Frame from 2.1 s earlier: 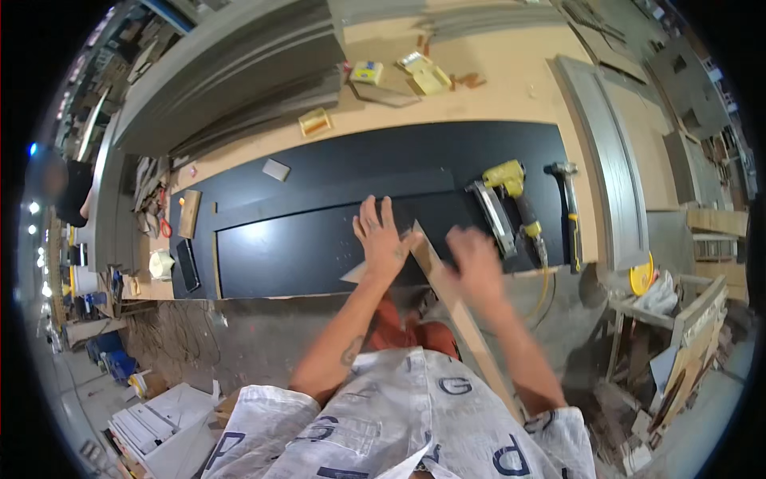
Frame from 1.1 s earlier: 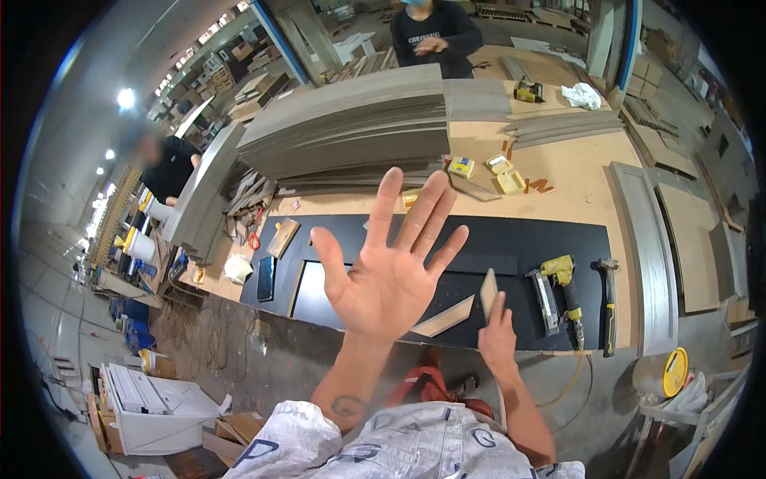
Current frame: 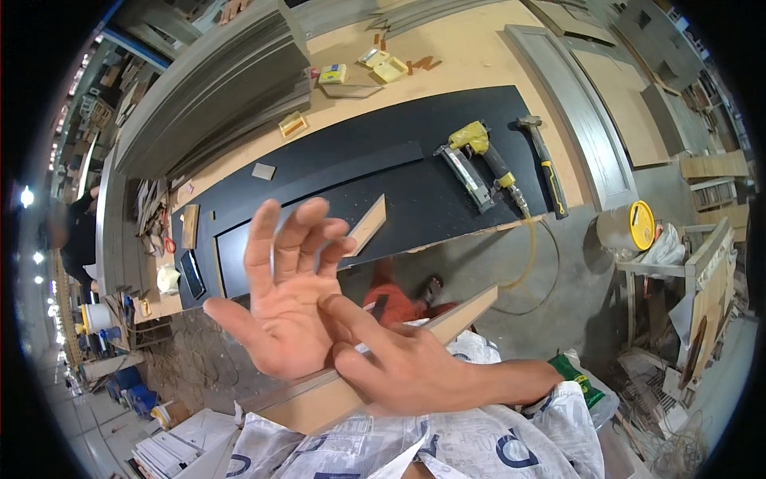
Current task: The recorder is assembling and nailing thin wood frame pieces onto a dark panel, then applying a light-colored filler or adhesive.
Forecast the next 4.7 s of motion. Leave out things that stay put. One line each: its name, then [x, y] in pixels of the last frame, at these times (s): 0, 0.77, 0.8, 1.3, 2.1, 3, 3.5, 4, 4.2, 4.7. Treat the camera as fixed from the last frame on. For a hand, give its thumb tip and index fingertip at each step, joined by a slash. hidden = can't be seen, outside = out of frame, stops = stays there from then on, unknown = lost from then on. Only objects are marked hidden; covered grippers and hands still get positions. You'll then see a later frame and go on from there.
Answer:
long mitered wood strip: [377, 369] [362, 351] [363, 349] [415, 278] [472, 284] [446, 273] [447, 283] [452, 279] stops
left hand: [199, 319]/[267, 205] [230, 281]/[303, 212] [237, 274]/[313, 213] [366, 230]/[353, 218] [333, 198]/[335, 197] [397, 217]/[386, 207] stops
right hand: [358, 367]/[358, 352] [347, 372]/[326, 328] [348, 371]/[327, 326] [409, 289]/[414, 266] [458, 287]/[473, 274] [404, 240]/[413, 210] [432, 284]/[443, 250] [440, 284]/[446, 250] stops

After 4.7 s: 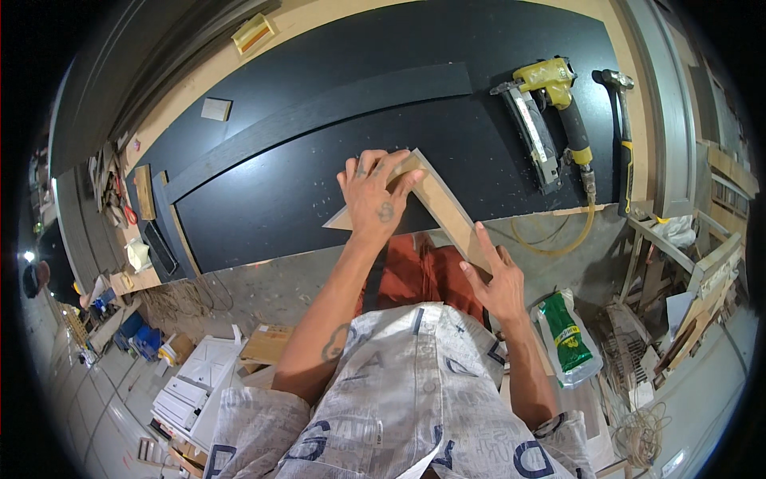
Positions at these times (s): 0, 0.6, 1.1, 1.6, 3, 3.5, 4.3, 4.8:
long mitered wood strip: [485, 263] [484, 264] [488, 262] [494, 277] [488, 269] [489, 273] [256, 174] [261, 167]
short mitered wood strip: [371, 193] [369, 194] [373, 191] [371, 196] [371, 196] [367, 200] [186, 251] [175, 236]
yellow pneumatic nail gun: [546, 105] [546, 105] [546, 105] [534, 107] [480, 132] [556, 85] [585, 93] [585, 93]
left hand: [424, 176]/[405, 157] [407, 167]/[403, 155] [427, 176]/[398, 160] [425, 175]/[396, 159] [430, 176]/[401, 161] [424, 172]/[402, 157] [208, 224]/[196, 217] [204, 228]/[187, 219]
right hand: [467, 265]/[482, 224] [467, 265]/[481, 223] [468, 265]/[483, 221] [550, 123]/[567, 98] [483, 142]/[514, 122] [545, 105]/[579, 92] [325, 163]/[320, 148] [302, 158]/[306, 146]

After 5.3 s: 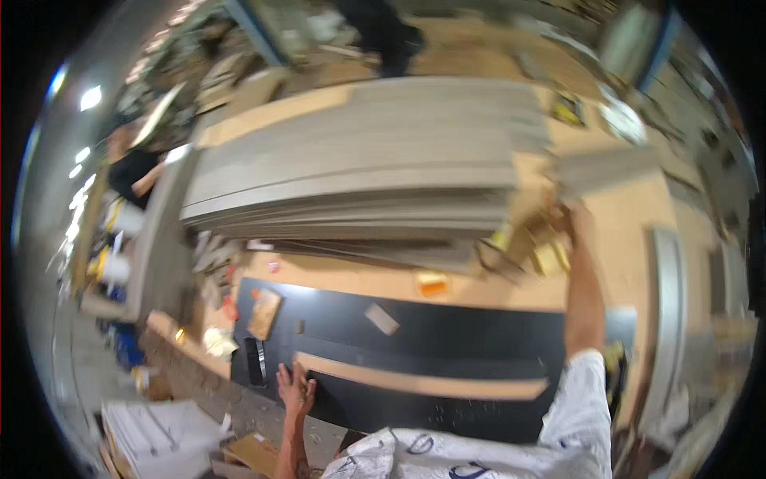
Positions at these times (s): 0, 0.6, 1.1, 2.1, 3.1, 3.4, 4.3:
long mitered wood strip: hidden hidden [645, 241] outside outside [488, 476] [482, 471]
short mitered wood strip: hidden hidden hidden [216, 280] [459, 417] stops
left hand: [313, 382]/[295, 364] [333, 377]/[314, 357] [323, 364]/[313, 355] [211, 295]/[212, 291] [463, 423]/[474, 402] [476, 424]/[478, 403] [478, 424]/[480, 408]
right hand: [563, 208]/[568, 209] [609, 228]/[616, 224] [616, 293]/[620, 284] outside [502, 471]/[507, 459] [491, 473]/[495, 463] outside/[496, 470]

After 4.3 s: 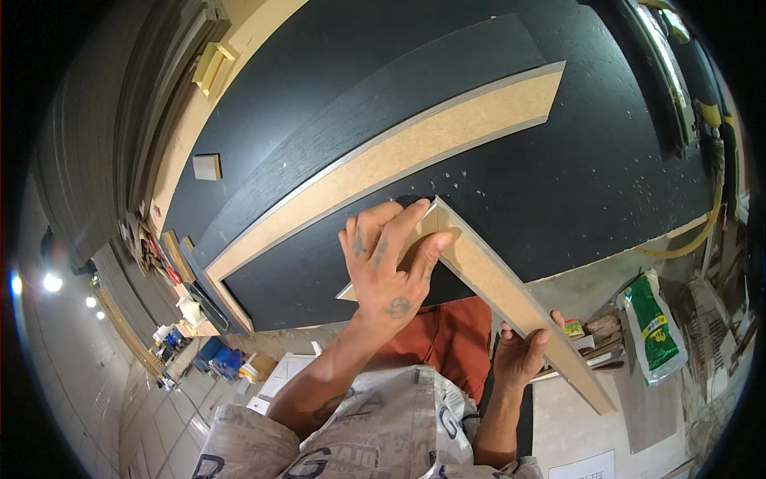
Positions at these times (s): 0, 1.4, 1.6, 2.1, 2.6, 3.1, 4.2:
long mitered wood strip: [529, 317] [537, 324] [539, 329] [536, 358] [517, 361] stops
short mitered wood strip: [389, 251] [394, 254] [391, 255] [408, 253] stops
yellow pneumatic nail gun: [670, 54] [670, 54] [670, 54] [668, 40] [612, 216] [571, 222] [573, 225]
left hand: [448, 240]/[424, 205] [462, 237]/[429, 206] [460, 233]/[425, 208] [480, 239]/[451, 208] [481, 247]/[456, 212] stops
right hand: [549, 336]/[555, 307] [542, 332]/[549, 302] [528, 328]/[508, 313] [676, 69]/[692, 56] [599, 213]/[642, 199] [563, 218]/[614, 203] [569, 222]/[616, 197]

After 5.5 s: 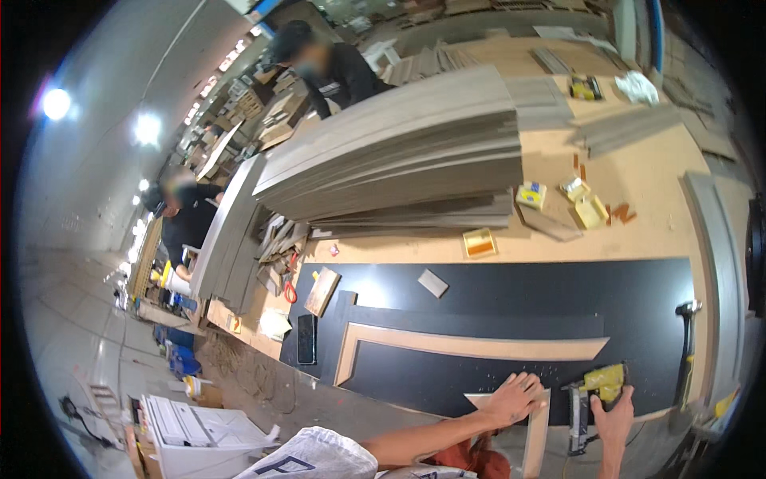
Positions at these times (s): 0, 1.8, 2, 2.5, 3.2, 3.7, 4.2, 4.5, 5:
long mitered wood strip: [535, 445] [488, 395] [486, 396] [486, 394] [480, 392] [492, 393] [473, 396] [471, 396] [484, 405]
short mitered wood strip: [509, 401] [598, 380] [602, 388] [608, 371] [605, 365] [624, 358] [634, 361] [634, 355] [613, 370]
yellow pneumatic nail gun: [600, 394] [673, 342] stops
left hand: [543, 405]/[538, 389] [427, 408]/[430, 386] [424, 407]/[427, 385] [399, 400]/[406, 381] [391, 397]/[396, 378] [385, 398]/[362, 376] [377, 389]/[358, 385] [382, 391]/[361, 384] [380, 384]/[368, 363]
right hand: [603, 398]/[626, 388] [553, 402]/[546, 400] [571, 410]/[564, 423] [595, 394]/[618, 384] [591, 383]/[613, 371] [611, 369]/[635, 357] [617, 370]/[637, 359] [620, 367]/[638, 358] [598, 380]/[621, 367]

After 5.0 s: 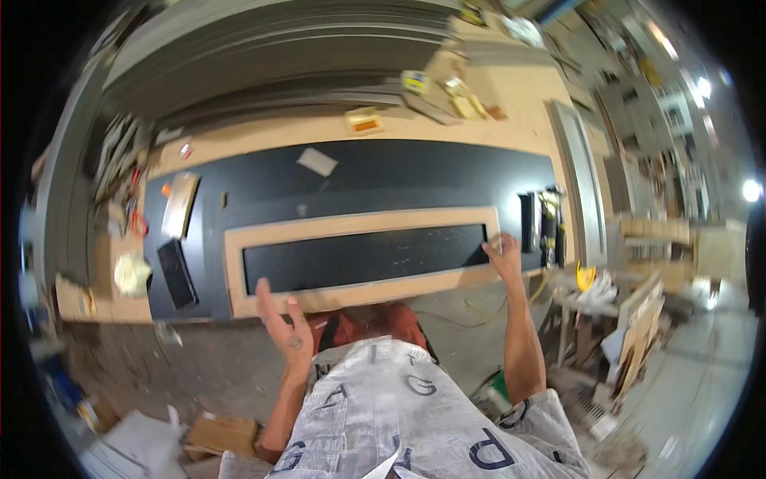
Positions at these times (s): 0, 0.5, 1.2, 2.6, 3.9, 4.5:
long mitered wood strip: [365, 223] [370, 225] [397, 229] [401, 223] [367, 223] [367, 223]
long mitered wood strip: [377, 291] [382, 300] [377, 325] [365, 311] stops
yellow pneumatic nail gun: [545, 216] [545, 216] [545, 216] [516, 220] [547, 246] [394, 381]
left hand: [291, 299]/[265, 280] [470, 220]/[477, 201] [473, 231]/[476, 221] [474, 232]/[480, 220] [438, 248]/[432, 236] [251, 281]/[242, 233]
right hand: [484, 247]/[500, 235] [479, 239]/[493, 228] [480, 243]/[491, 232] [516, 222]/[529, 225] [549, 250]/[569, 242] [382, 382]/[388, 385]

